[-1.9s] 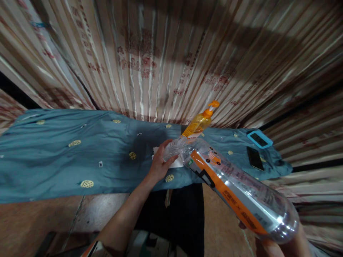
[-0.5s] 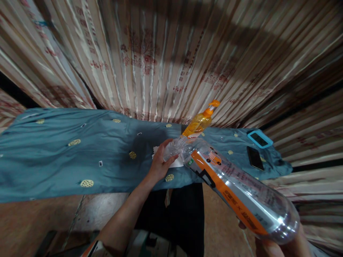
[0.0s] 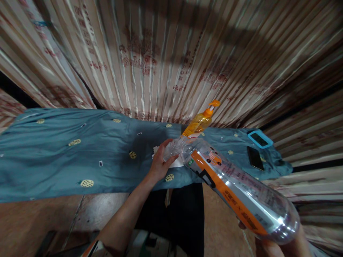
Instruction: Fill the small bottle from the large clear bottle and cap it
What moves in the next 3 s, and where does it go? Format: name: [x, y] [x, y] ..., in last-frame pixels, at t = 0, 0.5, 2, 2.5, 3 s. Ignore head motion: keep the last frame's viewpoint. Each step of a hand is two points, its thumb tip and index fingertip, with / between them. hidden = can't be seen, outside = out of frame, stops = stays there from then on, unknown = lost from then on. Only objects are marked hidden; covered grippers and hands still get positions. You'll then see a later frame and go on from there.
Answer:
large clear bottle with orange label: [241, 190] [241, 190] [243, 190] [220, 174] [207, 163]
right hand: [255, 225]/[277, 202] [255, 226]/[277, 202] [262, 224]/[282, 202] [241, 199]/[250, 187] [228, 180]/[215, 174]

